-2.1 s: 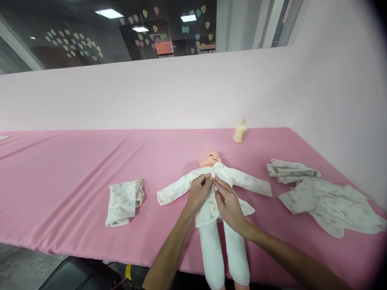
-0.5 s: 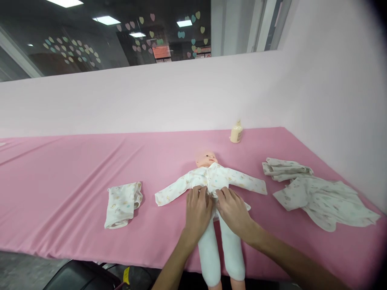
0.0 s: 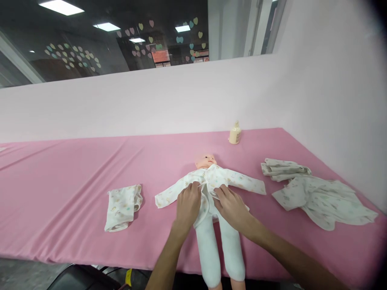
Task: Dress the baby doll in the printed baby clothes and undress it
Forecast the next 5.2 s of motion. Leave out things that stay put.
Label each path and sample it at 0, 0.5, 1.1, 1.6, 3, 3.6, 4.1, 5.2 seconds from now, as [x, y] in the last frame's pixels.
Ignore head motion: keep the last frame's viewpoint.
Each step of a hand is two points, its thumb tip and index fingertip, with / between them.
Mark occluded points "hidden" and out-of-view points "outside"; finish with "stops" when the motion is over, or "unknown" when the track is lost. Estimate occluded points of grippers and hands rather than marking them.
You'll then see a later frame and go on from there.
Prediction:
printed baby shirt: [211, 180] [211, 179] [212, 178] [212, 179] [210, 183] [211, 183] [210, 183] [213, 188]
left hand: [198, 189]/[200, 190] [195, 190]/[197, 189] [199, 191]/[200, 196] [207, 196]/[210, 187] [212, 199]/[216, 194] [212, 197]/[215, 196] [211, 195]/[214, 200] [205, 218]/[206, 209]
right hand: [219, 198]/[216, 198] [220, 186]/[220, 193] [223, 187]/[223, 194] [219, 188]/[218, 196] [222, 197]/[215, 200] [219, 195]/[213, 192] [216, 198]/[212, 195] [232, 222]/[228, 210]

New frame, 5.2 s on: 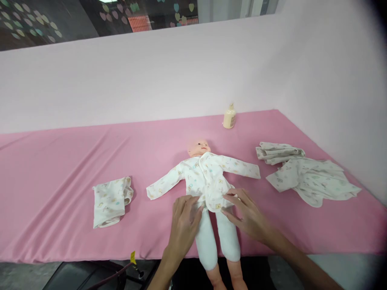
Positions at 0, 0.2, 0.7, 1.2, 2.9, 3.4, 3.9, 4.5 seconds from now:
printed baby shirt: [206, 177] [208, 179] [208, 179] [202, 181] [201, 179] [205, 178] [204, 176] [201, 171]
left hand: [199, 208]/[200, 199] [201, 218]/[202, 206] [191, 213]/[195, 208] [182, 215]/[186, 210] [190, 202]/[195, 200] [184, 195]/[188, 192] [183, 191]/[188, 189] [185, 174]/[185, 182]
right hand: [227, 210]/[223, 198] [237, 209]/[227, 202] [236, 204]/[228, 199] [231, 200]/[225, 192] unknown

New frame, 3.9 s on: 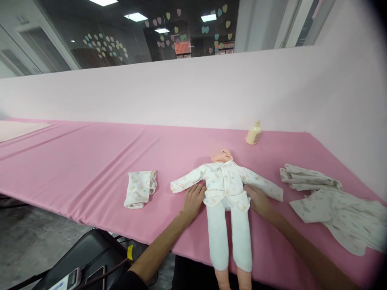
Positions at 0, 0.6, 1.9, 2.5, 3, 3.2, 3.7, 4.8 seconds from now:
printed baby shirt: [225, 183] [224, 177] [242, 185] stops
printed baby pants: [140, 188] [140, 188] [169, 184] [198, 198] [211, 194] [208, 190] [223, 169] [228, 218]
left hand: [201, 194]/[205, 193] [208, 177]/[205, 185] [164, 182]/[161, 191] [183, 199]/[184, 191] [213, 211]/[210, 183] [195, 183]/[200, 177] [224, 188]/[223, 177] [232, 157]/[233, 146]

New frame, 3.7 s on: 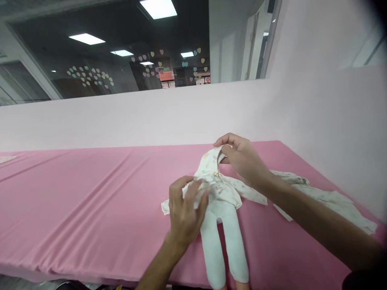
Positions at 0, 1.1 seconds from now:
printed baby pants: [207, 179] [212, 217]
left hand: [210, 196]/[207, 185] [208, 167]/[210, 159]
right hand: [220, 150]/[215, 147] [243, 191]/[233, 167]

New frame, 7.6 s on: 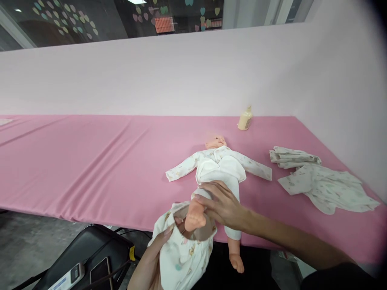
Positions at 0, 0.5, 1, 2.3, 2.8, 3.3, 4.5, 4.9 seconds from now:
baby doll: [220, 180] [220, 184] [222, 185] [217, 180] [217, 180] [217, 180] [216, 176] [213, 173]
printed baby pants: [184, 250] [191, 252] [193, 255] [185, 241] [185, 238] [184, 235] [193, 222] [190, 216]
left hand: [175, 228]/[182, 214] [186, 231]/[180, 214] [193, 233]/[186, 218] [201, 243]/[193, 224] [206, 235]/[197, 221] unknown
right hand: [205, 207]/[193, 199] [201, 223]/[184, 216] [193, 240]/[192, 246] [202, 262]/[184, 232] [208, 253]/[200, 243] [205, 243]/[196, 236] [205, 218]/[208, 205] [199, 199]/[202, 195]

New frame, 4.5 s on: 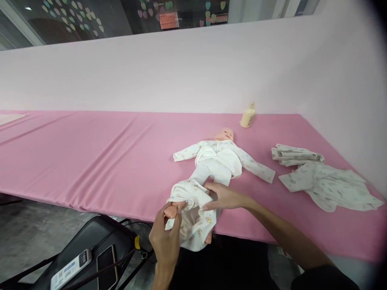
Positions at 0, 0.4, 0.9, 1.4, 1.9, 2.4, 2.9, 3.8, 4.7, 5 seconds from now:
printed baby pants: [192, 213] [189, 207] [190, 203] [189, 209] [189, 210] [193, 214] [182, 207] [185, 221] [182, 220] [181, 221]
left hand: [178, 211]/[172, 204] [173, 198]/[165, 195] [188, 213]/[184, 211] [183, 205]/[185, 198] [180, 201]/[181, 195] [187, 190]/[188, 185] [150, 232]/[153, 229] [168, 246]/[168, 236] unknown
right hand: [203, 209]/[206, 197] [198, 191]/[201, 187] [186, 186]/[194, 189] [201, 206]/[197, 203] [195, 210]/[195, 209] [188, 229]/[186, 226] [194, 199]/[181, 198] [193, 212]/[190, 215] [197, 225]/[193, 228] [193, 213]/[188, 210]

